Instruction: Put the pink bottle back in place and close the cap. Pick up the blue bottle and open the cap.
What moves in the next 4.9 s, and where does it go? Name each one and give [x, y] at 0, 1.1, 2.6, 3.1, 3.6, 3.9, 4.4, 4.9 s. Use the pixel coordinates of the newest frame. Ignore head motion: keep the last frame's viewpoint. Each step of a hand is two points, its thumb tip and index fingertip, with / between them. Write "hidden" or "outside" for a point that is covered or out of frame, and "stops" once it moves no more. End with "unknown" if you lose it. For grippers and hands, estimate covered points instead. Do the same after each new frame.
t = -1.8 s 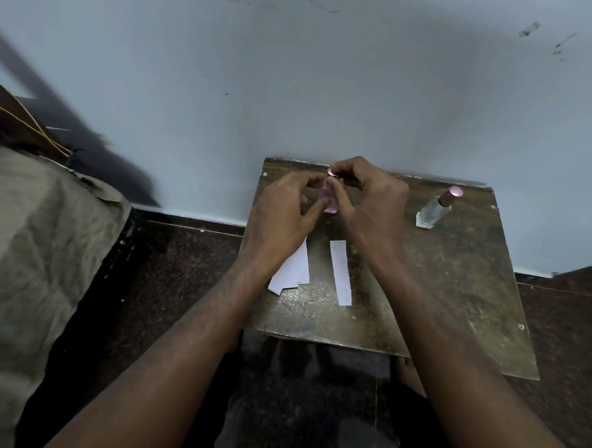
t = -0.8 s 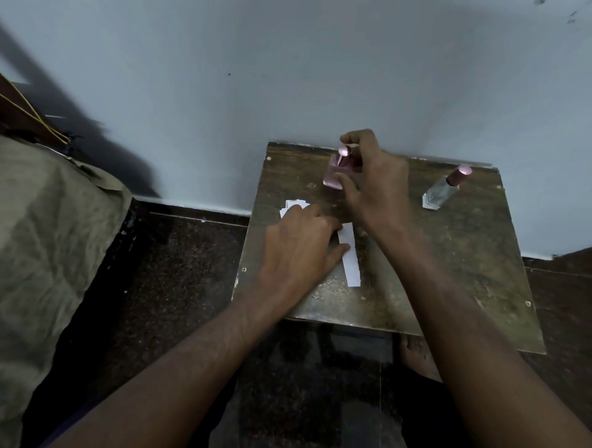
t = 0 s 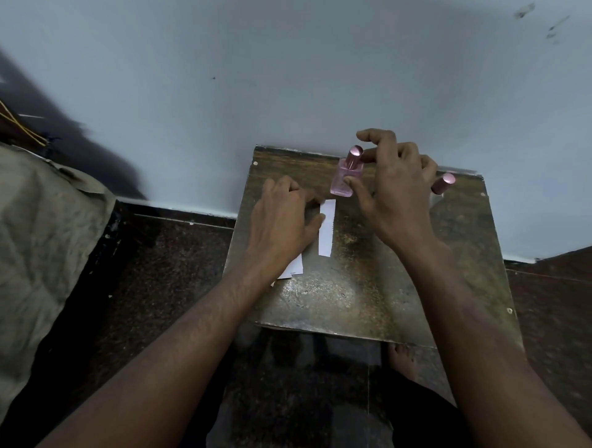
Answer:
pink perfume bottle: [348, 174] [337, 190] stops
small blue spray bottle: hidden hidden [391, 207] [420, 223] [422, 265] [426, 285] [404, 234] [400, 234]
small clear cap: hidden hidden [386, 188] [407, 198] [407, 231] [406, 246] [398, 214] [398, 212]
clear glass bottle with pink cap: [441, 188] [441, 188] [443, 201] [452, 209] stops
left hand: [324, 211]/[320, 190] [327, 215]/[315, 197] [390, 212]/[385, 201] [417, 234]/[409, 218] [409, 281]/[408, 255] [377, 273]/[378, 270] [329, 240]/[333, 237] [289, 227]/[267, 213]
right hand: [351, 180]/[364, 136] [338, 195]/[352, 160] [437, 219]/[442, 196] [478, 219]/[491, 204] [410, 261]/[398, 248] [410, 271]/[404, 254] [396, 232]/[395, 212] [396, 235]/[404, 209]

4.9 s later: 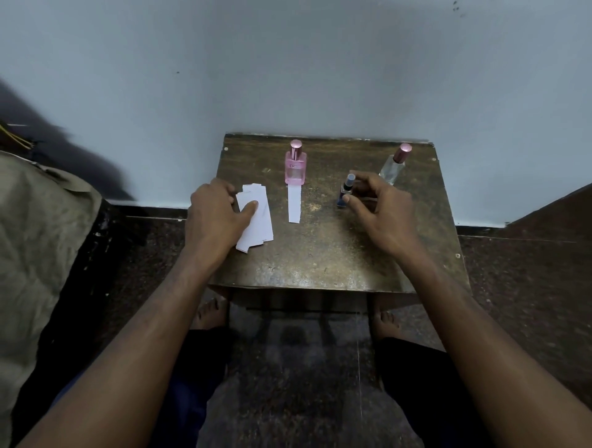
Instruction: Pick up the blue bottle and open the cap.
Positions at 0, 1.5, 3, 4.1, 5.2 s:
white paper strip: hidden [233, 223] [298, 205] [336, 217] [325, 253]
left hand: [254, 201]/[234, 191] [233, 218]/[226, 214] [274, 209]/[289, 213] [257, 201]/[250, 200] [332, 205]/[331, 191]
right hand: [347, 197]/[353, 174] [269, 228]/[272, 223] [305, 206]/[321, 195] [331, 215]/[328, 208] [346, 186]/[354, 173]

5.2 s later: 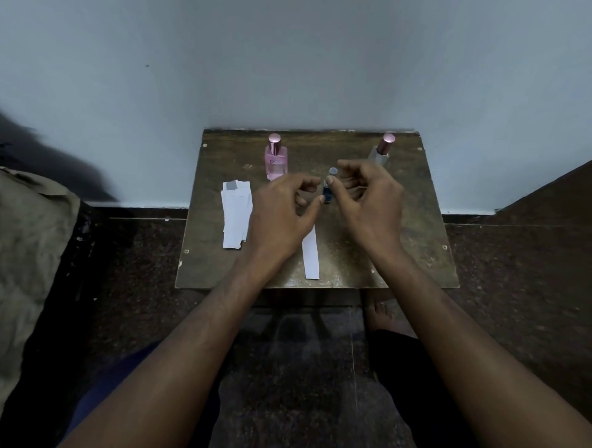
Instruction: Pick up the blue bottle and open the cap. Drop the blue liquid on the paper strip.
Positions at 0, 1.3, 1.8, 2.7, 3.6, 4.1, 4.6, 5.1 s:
small blue spray bottle: [328, 188] [331, 177] [316, 184] [305, 168] [315, 195] [322, 202] [340, 222] [395, 209]
small clear cap: [333, 173] [345, 163] [335, 166] [358, 186] [359, 206] stops
left hand: [318, 196]/[317, 182] [334, 182]/[331, 168] [327, 184]/[323, 171] [302, 168]/[317, 175] [316, 180]/[318, 169] [320, 181]/[320, 167] [309, 219]/[308, 203] [312, 223]/[309, 213]
right hand: [332, 176]/[340, 163] [343, 171]/[341, 165] [336, 173]/[328, 167] [357, 188]/[364, 189] [364, 198]/[376, 189] [330, 185]/[308, 196] [339, 209]/[328, 224] [364, 206]/[380, 197]

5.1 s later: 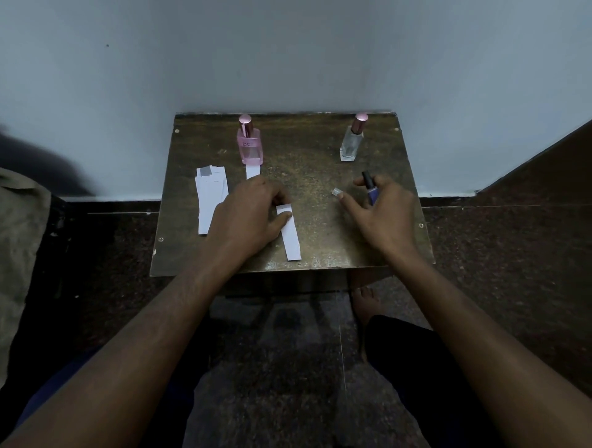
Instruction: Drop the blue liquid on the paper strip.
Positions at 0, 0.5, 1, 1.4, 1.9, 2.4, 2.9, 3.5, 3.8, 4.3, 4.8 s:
small blue spray bottle: [372, 192] [362, 194] [363, 179] [354, 194] [344, 275] outside [349, 404] [381, 409] [391, 415] [390, 407] [354, 403]
small clear cap: [337, 192] [341, 195] [344, 197] stops
white paper strip: [290, 232] [293, 235] [288, 237] [296, 233] [288, 292] [222, 419] [258, 402] [252, 402] [253, 404] [259, 405] [275, 413]
left hand: [289, 209]/[286, 199] [291, 207]/[289, 203] [287, 206]/[285, 205] [285, 203]/[284, 200] [274, 258]/[271, 257] [192, 351]/[192, 348] [237, 339]/[234, 336] [230, 339]/[229, 336] [232, 340]/[231, 337] [237, 340]/[234, 335] [251, 349]/[248, 341]
right hand: [340, 190]/[357, 181] [351, 195]/[362, 192] [345, 188]/[356, 185] [347, 185]/[340, 192] [335, 254]/[322, 233] [337, 433]/[327, 384] [337, 385]/[326, 354] [361, 369]/[359, 343] [374, 379]/[371, 345] [373, 378]/[367, 356] [340, 374]/[330, 348]

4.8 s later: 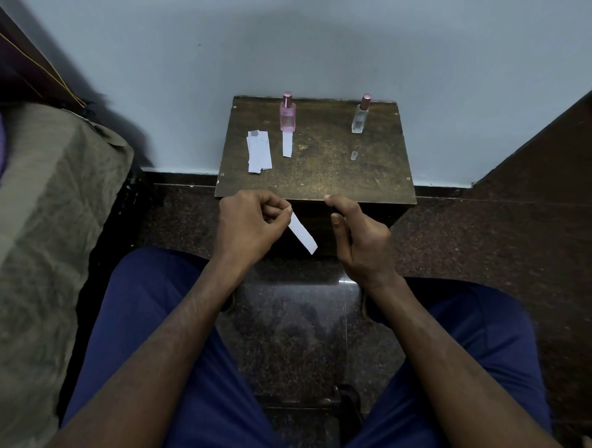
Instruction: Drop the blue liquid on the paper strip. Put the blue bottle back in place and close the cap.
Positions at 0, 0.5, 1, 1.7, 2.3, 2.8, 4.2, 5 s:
small blue spray bottle: [346, 225] [345, 228] [352, 217] [349, 175] [333, 123] [324, 113] [319, 110] [319, 110]
white paper strip: [302, 233] [307, 235] [299, 232] [301, 225] [310, 212] [303, 202] [310, 209] [311, 183]
left hand: [289, 208]/[287, 205] [294, 209]/[292, 207] [288, 208]/[287, 206] [297, 205]/[295, 203] [310, 199]/[310, 196] [304, 188]/[303, 186] [293, 193]/[304, 192] [294, 187]/[303, 194]
right hand: [340, 210]/[335, 192] [338, 211]/[334, 199] [341, 214]/[353, 195] [343, 177]/[349, 169] [334, 122]/[341, 115] [325, 111]/[332, 105] [314, 204]/[315, 204] [323, 170]/[325, 170]

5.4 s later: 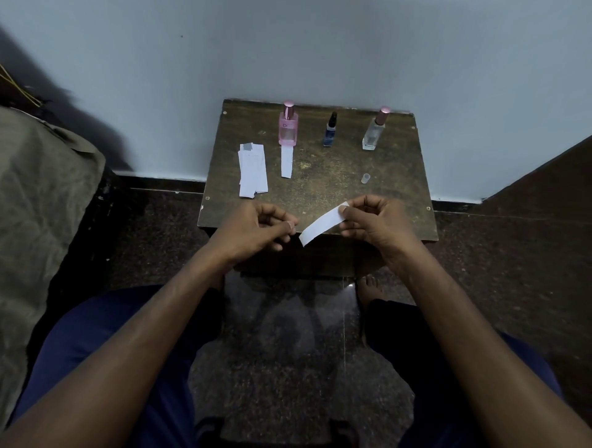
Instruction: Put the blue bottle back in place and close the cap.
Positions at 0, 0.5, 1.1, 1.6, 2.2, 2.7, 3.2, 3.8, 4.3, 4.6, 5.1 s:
white paper strip: [323, 224] [391, 220] [324, 255] [326, 247] [316, 251] [350, 240] [340, 269] [330, 238] [321, 250] [326, 255] [319, 232]
left hand: [291, 228]/[295, 225] [289, 219]/[291, 200] [291, 261]/[295, 205] [291, 254]/[293, 202] [296, 258]/[294, 202] [301, 254]/[298, 201] [302, 259]/[297, 205] [302, 254]/[298, 201] [324, 241]/[326, 229] [325, 238]/[323, 235] [302, 210]/[302, 209]
right hand: [340, 212]/[342, 212] [367, 193]/[366, 195] [331, 254]/[340, 251] [339, 222]/[348, 224] [329, 245]/[334, 248] [342, 231]/[349, 231] [343, 253]/[351, 256] [331, 241]/[337, 241] [331, 246]/[328, 241] [324, 237]/[330, 230] [323, 234]/[318, 249]

